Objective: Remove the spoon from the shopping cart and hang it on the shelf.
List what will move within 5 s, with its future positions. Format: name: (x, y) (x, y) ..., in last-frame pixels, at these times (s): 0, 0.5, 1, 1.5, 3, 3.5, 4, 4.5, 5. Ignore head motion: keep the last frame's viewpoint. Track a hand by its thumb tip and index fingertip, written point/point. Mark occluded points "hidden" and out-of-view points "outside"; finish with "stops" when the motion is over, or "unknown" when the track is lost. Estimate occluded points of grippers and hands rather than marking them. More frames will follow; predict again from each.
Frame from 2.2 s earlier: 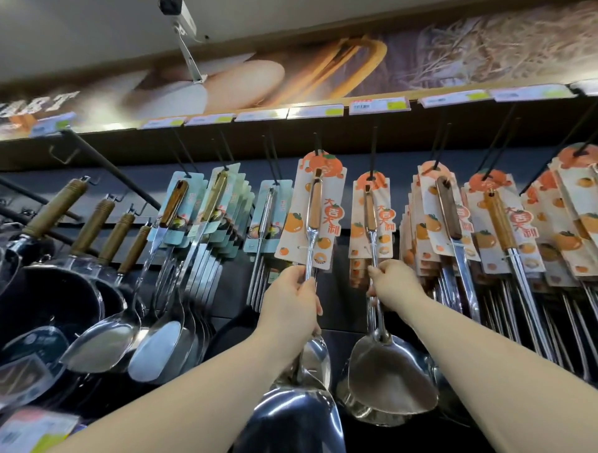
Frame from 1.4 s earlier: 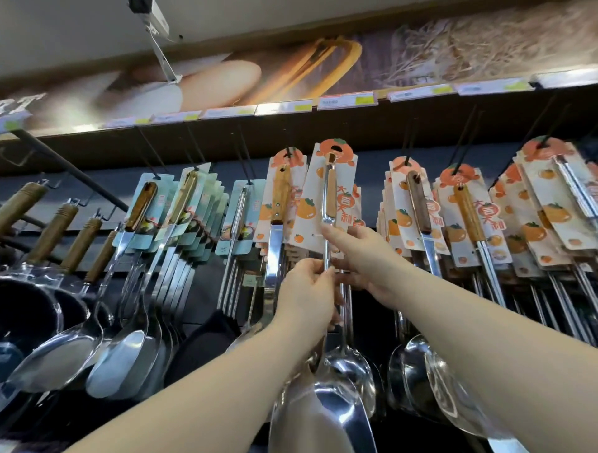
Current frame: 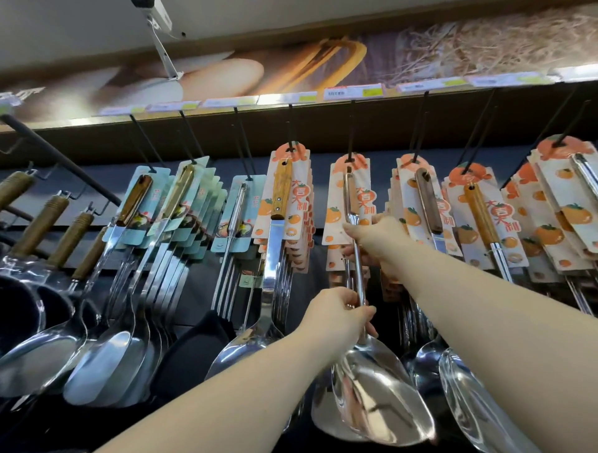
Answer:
steel spatula with wooden handle and orange-print card: (360, 285) (348, 303) (345, 299) (345, 299) hidden hidden hidden hidden hidden
left hand: (372, 302)/(369, 311) (337, 298)/(332, 287) (349, 307)/(344, 297) outside/(566, 383) unknown
right hand: (341, 222)/(352, 223) (332, 253)/(339, 251) (347, 262)/(358, 256) outside unknown

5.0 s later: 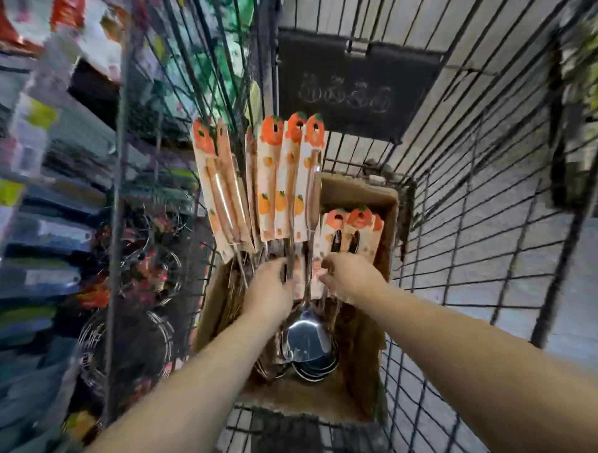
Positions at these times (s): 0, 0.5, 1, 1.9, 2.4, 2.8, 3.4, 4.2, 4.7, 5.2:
steel spatula with wooden handle and orange-print card: (309, 248) (311, 246) (329, 225) hidden hidden hidden hidden hidden hidden hidden
steel spatula with wooden handle and orange-print card: (290, 247) (293, 246) (278, 232) hidden hidden hidden hidden hidden hidden hidden
left hand: (293, 275)/(285, 255) (298, 255)/(292, 256) (285, 250)/(287, 254) unknown
right hand: (318, 272)/(321, 264) (304, 264)/(303, 264) (318, 247)/(319, 249) unknown

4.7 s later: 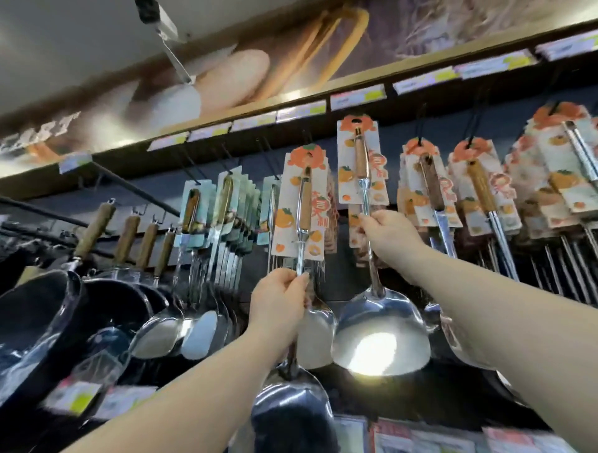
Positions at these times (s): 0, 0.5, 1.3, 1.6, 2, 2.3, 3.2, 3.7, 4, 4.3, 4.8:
steel spatula with wooden handle and orange-print card: (368, 243) (372, 249) (377, 268) (370, 255) (370, 255) (370, 255) hidden hidden hidden hidden hidden
steel spatula with wooden handle and orange-print card: (298, 285) (303, 286) (322, 274) (355, 265) (389, 262) (378, 256) (371, 272) (366, 272) (355, 274) (355, 274) hidden
left hand: (301, 271)/(309, 289) (306, 269)/(312, 285) (320, 245)/(327, 256) (357, 239)/(362, 254) (403, 267)/(398, 270) (394, 266)/(394, 267) (385, 288)/(381, 284) (374, 281)/(365, 271) (377, 282)/(368, 271) (485, 307)/(472, 294) unknown
right hand: (360, 211)/(363, 236) (363, 221)/(363, 244) (369, 244)/(379, 250) (348, 212)/(353, 218) (372, 217)/(375, 209) (365, 204)/(373, 193) (361, 226)/(369, 222) (359, 232)/(371, 228) (385, 251)/(390, 240) (527, 298)/(537, 288) unknown

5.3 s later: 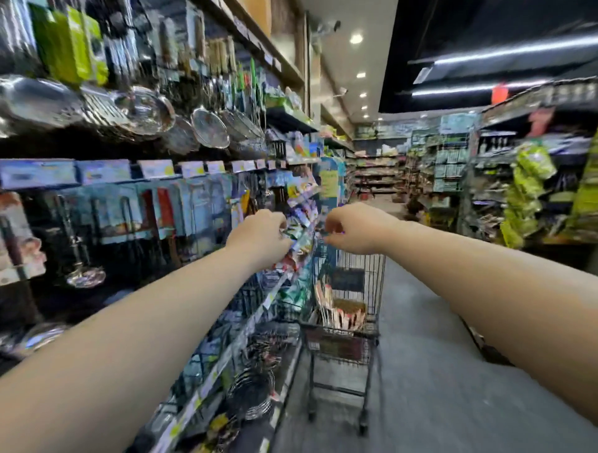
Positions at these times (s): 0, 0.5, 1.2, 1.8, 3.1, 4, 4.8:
steel spatula with wooden handle and orange-print card: hidden (330, 313) (330, 313) (330, 313) (332, 309) (331, 249) (293, 214)
steel spatula with wooden handle and orange-print card: hidden hidden (321, 310) (321, 310) (320, 309) (315, 255) (272, 230)
left hand: (293, 234)/(282, 224) (326, 258)/(320, 252) (343, 272)/(338, 270) (327, 287)/(323, 287) (322, 311)/(322, 314) (318, 256)/(319, 259) (278, 230)/(268, 226)
right hand: (322, 235)/(326, 228) (347, 252)/(351, 249) (369, 265)/(369, 265) (348, 283)/(348, 284) (329, 311)/(332, 314) (329, 251)/(331, 254) (289, 215)/(298, 220)

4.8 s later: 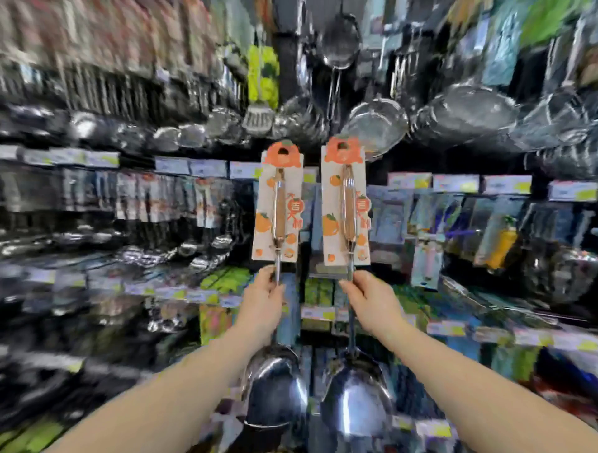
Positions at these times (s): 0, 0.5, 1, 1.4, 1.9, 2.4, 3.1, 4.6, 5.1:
steel spatula with wooden handle and orange-print card: (351, 282) outside outside outside outside outside outside outside hidden
steel spatula with wooden handle and orange-print card: (277, 278) outside outside outside outside outside outside outside outside
left hand: (280, 284)/(278, 270) outside outside outside outside outside outside outside outside
right hand: (340, 280)/(353, 298) outside outside outside outside outside outside outside outside

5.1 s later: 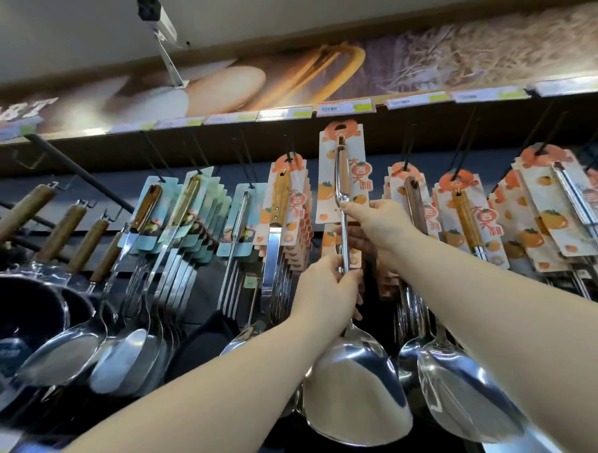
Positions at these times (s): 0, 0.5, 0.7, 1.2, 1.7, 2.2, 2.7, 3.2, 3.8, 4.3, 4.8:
steel spatula with wooden handle and orange-print card: (346, 266) (341, 262) (342, 268) (343, 292) (342, 295) (339, 288) hidden hidden hidden hidden hidden
left hand: (359, 265)/(363, 272) (354, 257)/(357, 260) (355, 265)/(358, 269) (348, 307)/(341, 283) (346, 304)/(330, 277) (435, 350)/(411, 324) unknown
right hand: (338, 201)/(340, 206) (338, 199)/(341, 203) (339, 204)/(346, 211) (338, 241)/(341, 246) (335, 249)/(346, 250) (465, 354)/(472, 335) unknown

